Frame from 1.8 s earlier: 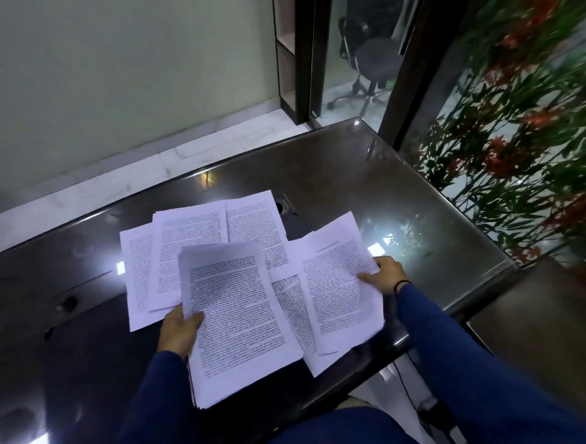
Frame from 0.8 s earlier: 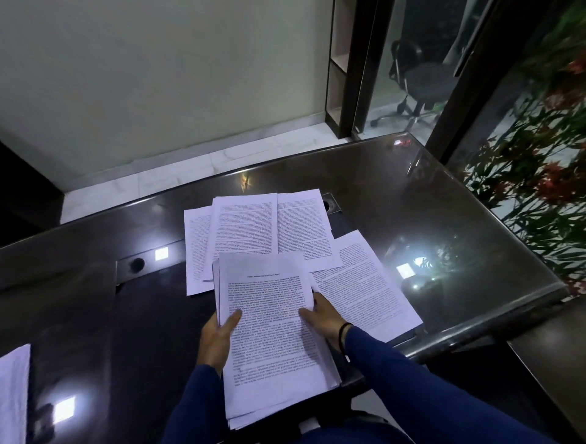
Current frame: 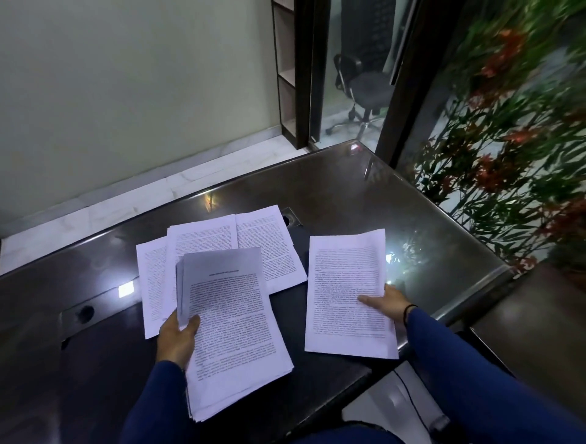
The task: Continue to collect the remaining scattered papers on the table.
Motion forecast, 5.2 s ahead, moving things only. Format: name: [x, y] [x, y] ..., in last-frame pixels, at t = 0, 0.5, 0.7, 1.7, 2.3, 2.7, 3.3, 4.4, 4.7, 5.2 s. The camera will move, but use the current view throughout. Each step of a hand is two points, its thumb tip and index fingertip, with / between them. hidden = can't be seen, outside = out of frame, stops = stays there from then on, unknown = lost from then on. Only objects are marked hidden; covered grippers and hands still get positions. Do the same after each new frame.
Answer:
loose stack of printed papers: [231, 330] [229, 349] [210, 369] [120, 386] [111, 400] [135, 382] [126, 388] [57, 439] outside [116, 388]
printed sheet: [348, 293] [233, 357] [173, 382] [55, 364] [36, 403] hidden hidden hidden hidden hidden
printed sheet: [201, 240] [201, 240] [201, 240] [195, 264] [182, 263] [143, 355] [122, 377] [143, 334] [182, 295] hidden
left hand: [199, 315]/[196, 305] [200, 331]/[208, 328] [139, 346]/[172, 342] [76, 405]/[73, 395] [58, 421]/[57, 408] [79, 403]/[76, 386] [61, 426]/[62, 410] outside outside [34, 415]/[34, 397]
right hand: [357, 299]/[361, 293] [265, 325]/[274, 313] [235, 327]/[240, 319] [212, 269]/[237, 256] [212, 271]/[213, 266] [173, 327]/[173, 320] [157, 334]/[172, 333] [169, 302]/[172, 314] [208, 264]/[207, 270] [159, 316]/[151, 329]

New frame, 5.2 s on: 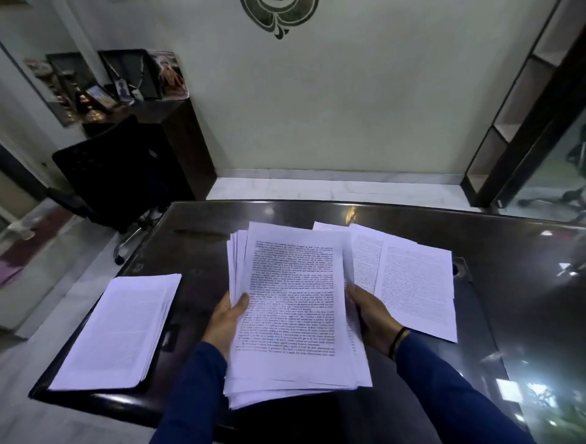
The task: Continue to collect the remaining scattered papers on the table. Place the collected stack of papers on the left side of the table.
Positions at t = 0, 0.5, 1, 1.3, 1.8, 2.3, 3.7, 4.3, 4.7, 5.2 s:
loose stack of printed papers: [295, 313] [319, 334] [334, 310] [339, 286] [347, 290] [351, 280] [308, 287] [305, 309] [308, 309] [302, 306]
printed sheet: [417, 288] [417, 288] [417, 288] [417, 288] [416, 278] [397, 266] hidden hidden hidden hidden
left hand: [250, 295]/[252, 284] [288, 326]/[289, 316] [308, 295]/[309, 289] [324, 270]/[313, 274] [322, 281]/[326, 272] [327, 269]/[354, 259] [274, 303]/[269, 296] [270, 312]/[266, 295] [274, 318]/[275, 310] [263, 288]/[266, 290]
right hand: [344, 283]/[330, 288] [344, 315]/[340, 298] [384, 302]/[374, 292] [403, 264]/[409, 237] [424, 253]/[427, 248] [399, 251]/[399, 263] [337, 304]/[339, 292] [333, 315]/[348, 293] [336, 326]/[341, 309] [322, 318]/[339, 298]

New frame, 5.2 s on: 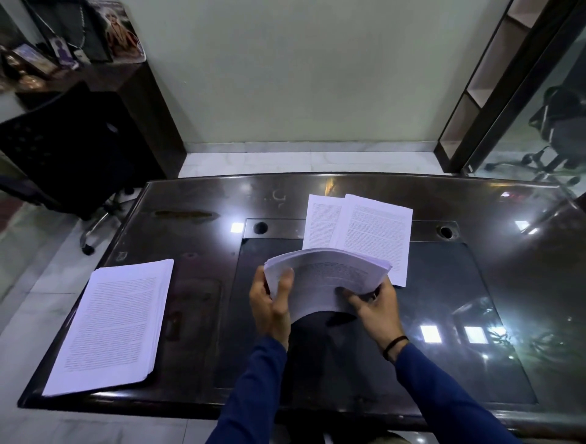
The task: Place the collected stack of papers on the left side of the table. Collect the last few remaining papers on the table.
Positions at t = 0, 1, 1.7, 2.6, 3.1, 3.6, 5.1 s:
loose stack of printed papers: [325, 281] [278, 288] [105, 320] hidden hidden hidden hidden
printed sheet: [322, 222] [322, 222] [322, 222] [322, 222] [320, 231] [336, 244] [134, 343]
printed sheet: [373, 236] [373, 236] [373, 236] [373, 236] [370, 255] [345, 266] [341, 236]
left hand: [288, 266]/[288, 269] [241, 298]/[234, 279] [66, 327]/[63, 315] [284, 238]/[284, 236] [342, 228]/[327, 227] [317, 257]/[321, 256] [88, 350]/[92, 346]
right hand: [343, 291]/[358, 269] [304, 263]/[299, 253] [143, 309]/[138, 304] [304, 248]/[310, 247] [385, 244]/[411, 249] [372, 262]/[376, 263] [215, 339]/[249, 306]

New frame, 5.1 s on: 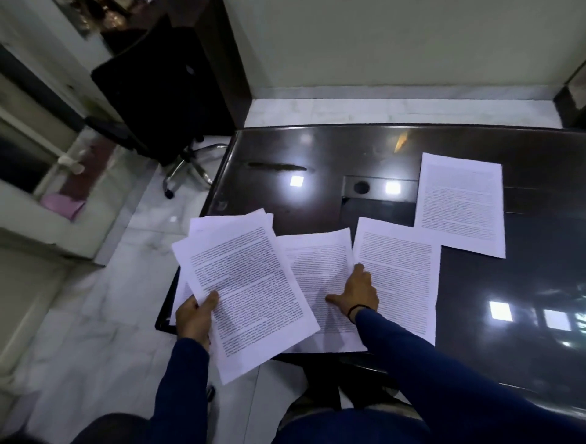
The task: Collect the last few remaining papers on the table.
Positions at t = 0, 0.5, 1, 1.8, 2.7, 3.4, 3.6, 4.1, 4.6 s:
printed sheet: [245, 291] [262, 276] [301, 266] [329, 275] hidden hidden hidden hidden hidden
printed sheet: [320, 288] [371, 268] [378, 273] [383, 280] [312, 289] [351, 257] [380, 262] [366, 301] [353, 280]
printed sheet: [398, 279] [398, 279] [398, 279] [398, 279] [395, 288] [403, 172] [378, 177] [406, 245] [423, 279]
left hand: [217, 295]/[218, 291] [233, 262]/[235, 260] [290, 251]/[296, 249] [331, 253]/[339, 251] [289, 267]/[291, 262] [319, 233]/[322, 232] [349, 240]/[351, 240] [348, 268]/[351, 269] [335, 241]/[338, 243]
right hand: [325, 299]/[356, 271] [393, 278]/[394, 277] [399, 283]/[394, 276] [360, 261]/[334, 238] [385, 261]/[393, 225] [418, 211]/[419, 212] [407, 248]/[413, 257] [436, 281]/[436, 284] [446, 272]/[443, 270]

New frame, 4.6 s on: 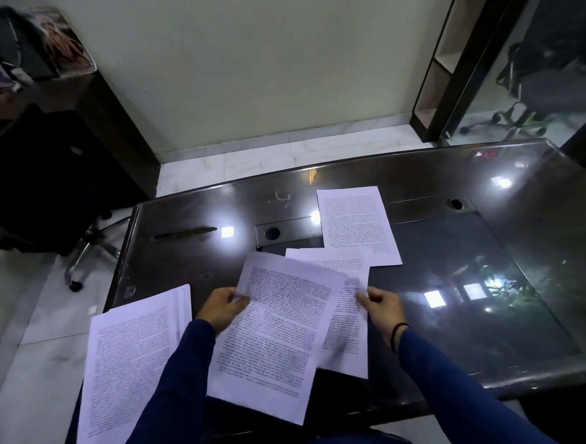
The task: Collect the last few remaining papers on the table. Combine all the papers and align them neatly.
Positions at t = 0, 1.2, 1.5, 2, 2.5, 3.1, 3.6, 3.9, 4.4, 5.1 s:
printed sheet: [357, 224] [357, 224] [357, 224] [357, 224] [357, 224] [357, 224] [353, 238] [339, 231] hidden hidden
printed sheet: [277, 331] [238, 365] [218, 345] [233, 305] hidden hidden hidden hidden hidden hidden
printed sheet: [341, 307] [318, 305] [313, 290] [307, 290] [291, 268] [288, 251] [302, 252] [303, 251] [309, 257] [298, 255]
left hand: [250, 298]/[254, 298] [207, 349]/[198, 336] [180, 322]/[182, 315] [208, 285]/[210, 276] [246, 254]/[260, 260] [260, 254]/[261, 248] [278, 248]/[282, 241] [289, 233]/[293, 226] [271, 243]/[269, 236] [267, 276]/[262, 274]
right hand: [357, 295]/[353, 293] [331, 322]/[362, 291] [337, 305]/[336, 297] [334, 287]/[328, 282] [313, 273]/[316, 267] [339, 209]/[338, 181] [346, 200]/[345, 195] [332, 213]/[334, 222] [338, 250]/[334, 243] [332, 264]/[333, 253]

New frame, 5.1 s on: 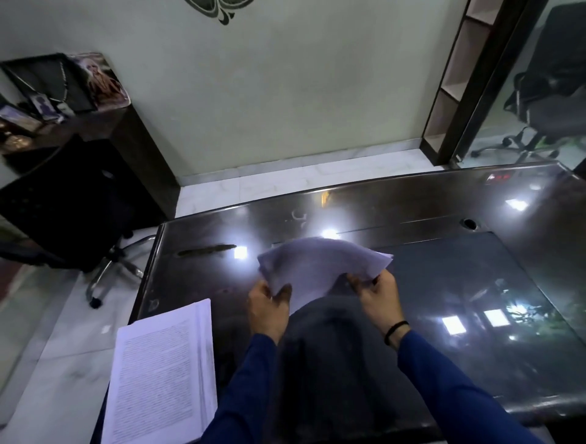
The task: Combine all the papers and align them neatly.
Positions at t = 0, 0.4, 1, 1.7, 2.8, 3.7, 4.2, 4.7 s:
printed sheet: [319, 267] [317, 281] [164, 377] [168, 376] [195, 344] hidden hidden hidden
thick pile of printed papers: [160, 375] [160, 375] [178, 377] [200, 380] [226, 347] [355, 259] stops
left hand: [288, 288]/[283, 286] [275, 308]/[276, 296] [119, 381]/[121, 363] [141, 381]/[122, 373] [170, 344]/[172, 328] [337, 267]/[323, 253] [336, 219]/[330, 233] [340, 225]/[330, 232]
right hand: [349, 278]/[350, 267] [342, 284]/[336, 273] [197, 350]/[196, 336] [181, 351]/[206, 351] [222, 332]/[225, 302] [392, 260]/[393, 233] [407, 213]/[407, 223] [391, 218]/[402, 228]

